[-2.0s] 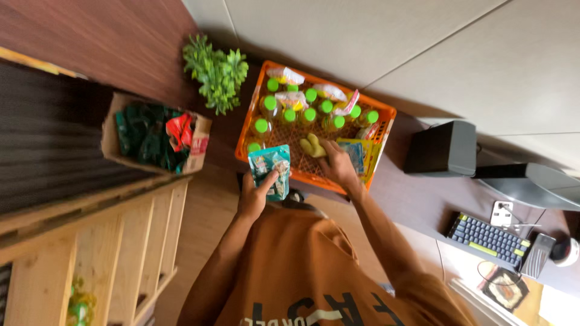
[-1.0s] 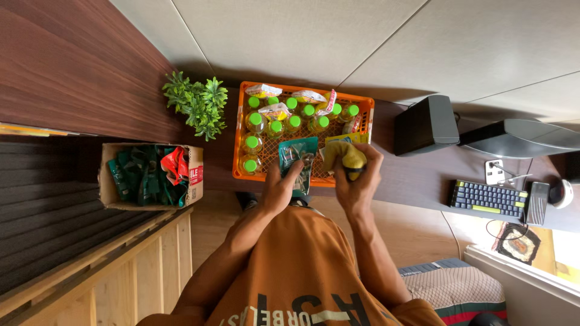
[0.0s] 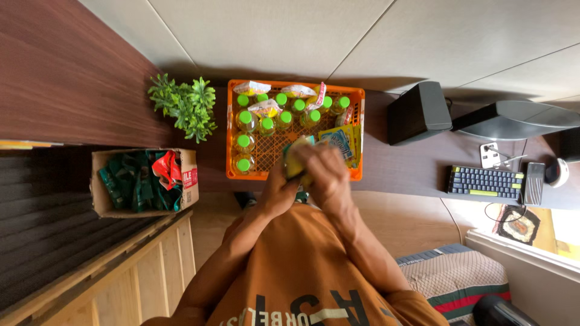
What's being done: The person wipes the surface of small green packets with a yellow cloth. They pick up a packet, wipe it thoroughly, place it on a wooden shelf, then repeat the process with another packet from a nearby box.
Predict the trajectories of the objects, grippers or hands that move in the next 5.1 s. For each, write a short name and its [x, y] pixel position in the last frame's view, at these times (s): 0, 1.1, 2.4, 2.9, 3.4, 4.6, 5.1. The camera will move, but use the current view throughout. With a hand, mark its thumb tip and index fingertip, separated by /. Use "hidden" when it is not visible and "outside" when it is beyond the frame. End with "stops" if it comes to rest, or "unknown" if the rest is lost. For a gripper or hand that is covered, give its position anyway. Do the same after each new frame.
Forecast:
green packet: [292, 172] [293, 183] [291, 176] [294, 175] [294, 175] [292, 152] [294, 192]
yellow cloth with black trim: [297, 160] [300, 158] [319, 155] [323, 153] [323, 161] [286, 169] [295, 168]
left hand: [303, 173]/[305, 150] [269, 150]/[303, 137] [279, 154]/[297, 146] [275, 150]/[297, 143] [274, 152]/[299, 144] [261, 151]/[293, 139] [262, 151]/[302, 145]
right hand: [307, 164]/[298, 152] [299, 165]/[299, 144] [312, 163]/[319, 139] [321, 159]/[324, 137] [320, 168]/[324, 148] [287, 180]/[288, 157] [297, 175]/[293, 156]

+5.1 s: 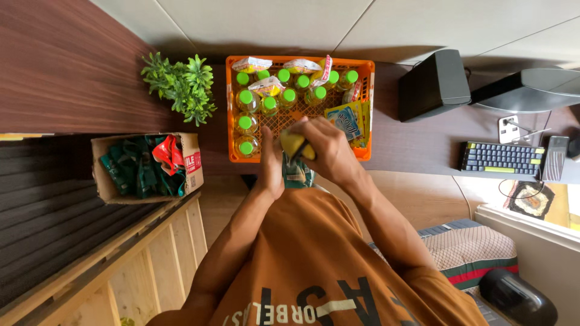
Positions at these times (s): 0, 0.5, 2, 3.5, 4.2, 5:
green packet: [295, 170] [295, 169] [295, 143] [304, 148] [302, 134] [302, 157]
yellow cloth with black trim: [296, 146] [298, 145] [303, 187] [312, 185] [308, 156] [319, 150]
left hand: [262, 127]/[304, 120] [275, 131]/[301, 117] [270, 126]/[292, 111] [287, 139]/[300, 138] [286, 133]/[305, 125] [289, 136]/[308, 125]
right hand: [299, 153]/[294, 132] [294, 154]/[300, 131] [302, 198]/[299, 173] [311, 194]/[305, 174] [308, 171]/[306, 148] [319, 160]/[317, 137]

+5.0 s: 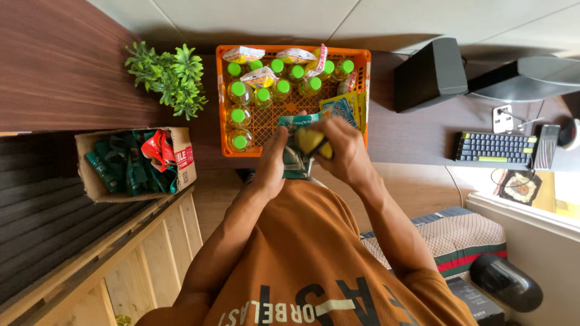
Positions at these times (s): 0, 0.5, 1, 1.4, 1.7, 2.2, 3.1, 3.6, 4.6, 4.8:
green packet: [295, 149] [296, 152] [296, 150] [295, 150] [294, 148] [297, 151] [294, 154] [293, 152] [281, 141] [280, 143]
yellow cloth with black trim: [314, 142] [315, 140] [319, 144] [321, 147] [319, 170] [331, 150] [328, 149] [330, 140] [325, 176] [328, 166]
left hand: [281, 128]/[302, 115] [282, 128]/[306, 117] [277, 130]/[303, 118] [273, 128]/[302, 117] [272, 128]/[301, 120] [274, 131]/[304, 123] [271, 131]/[300, 125] [270, 132]/[299, 124] [254, 128]/[286, 117] [253, 134]/[275, 114]
right hand: [313, 152]/[312, 129] [314, 151]/[317, 127] [318, 154]/[322, 127] [319, 160]/[323, 134] [317, 181]/[316, 159] [333, 161]/[332, 136] [328, 156]/[333, 133] [322, 145]/[333, 126] [318, 185]/[323, 162] [315, 167]/[327, 151]

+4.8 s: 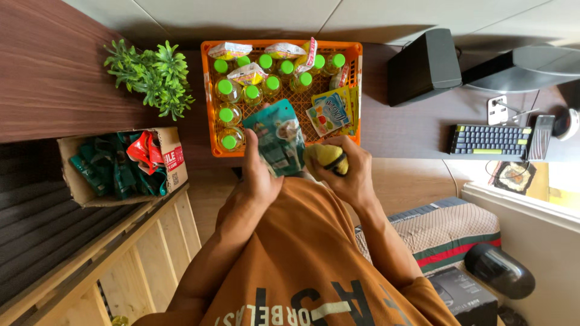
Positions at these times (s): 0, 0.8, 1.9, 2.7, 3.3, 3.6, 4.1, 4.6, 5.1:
green packet: [275, 139] [301, 156] [295, 144] [269, 109] [271, 109] [270, 110] [258, 108] [253, 112] [257, 117]
yellow cloth with black trim: [325, 160] [326, 128] [331, 118] [318, 147] [360, 152] [329, 144] [313, 149] [312, 143] [324, 130]
left hand: [247, 130]/[269, 108] [270, 143]/[308, 145] [300, 139]/[304, 130] [276, 113]/[279, 88] [264, 106]/[284, 87] [271, 113]/[291, 87] [271, 114]/[281, 89] [264, 115]/[270, 88] [271, 116]/[273, 91]
right hand: [313, 162]/[325, 145] [312, 132]/[324, 110] [326, 127]/[334, 103] [305, 142]/[322, 127] [343, 151]/[352, 133] [315, 143]/[329, 122] [293, 150]/[299, 140] [294, 141]/[313, 128] [308, 117]/[323, 114]

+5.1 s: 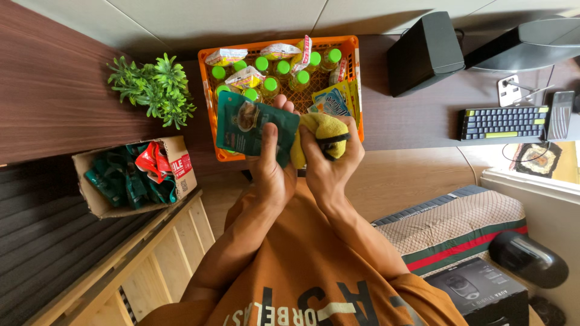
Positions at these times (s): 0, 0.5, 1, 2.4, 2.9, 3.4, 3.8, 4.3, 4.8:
green packet: [256, 127] [255, 124] [248, 122] [240, 126] [246, 128] [243, 127] [253, 134] [249, 130] [247, 133]
yellow cloth with black trim: [320, 138] [320, 135] [317, 146] [291, 158] [371, 122] [289, 178] [343, 188] [287, 177] [292, 184]
left hand: [269, 125]/[271, 102] [269, 128]/[270, 105] [281, 131]/[271, 106] [257, 130]/[264, 109] [251, 130]/[260, 110] [242, 140]/[254, 122] [241, 145]/[260, 129] [262, 145]/[263, 122] [262, 149]/[262, 119]
right hand: [304, 125]/[318, 122] [300, 126]/[315, 121] [298, 142]/[307, 132] [276, 162]/[290, 145] [357, 113]/[375, 105] [291, 191]/[282, 159] [323, 198]/[341, 159] [291, 190]/[281, 157] [298, 195]/[289, 163]

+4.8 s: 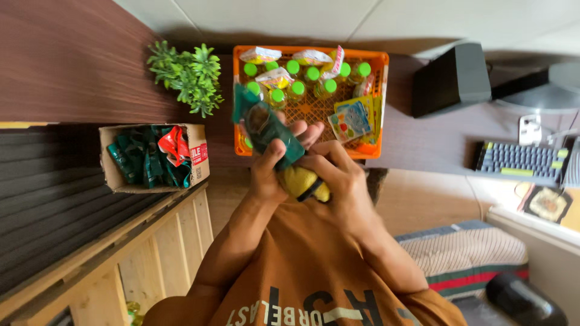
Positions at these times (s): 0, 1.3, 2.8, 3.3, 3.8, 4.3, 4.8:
green packet: [266, 129] [357, 122] [367, 142] [375, 151] [358, 136] [362, 142] [361, 145]
yellow cloth with black trim: [304, 184] [391, 102] [371, 109] [362, 123] [370, 131] [381, 106] [400, 132]
left hand: [280, 146]/[281, 117] [354, 114]/[329, 105] [368, 154]/[372, 128] [369, 146]/[355, 109] [366, 151]/[342, 101] [350, 157]/[350, 102] [345, 163]/[355, 114]
right hand: [307, 195]/[303, 163] [377, 118]/[371, 106] [387, 128]/[362, 107] [373, 141]/[351, 123] [391, 144]/[364, 134] [393, 121]/[377, 106] [413, 135]/[404, 145]

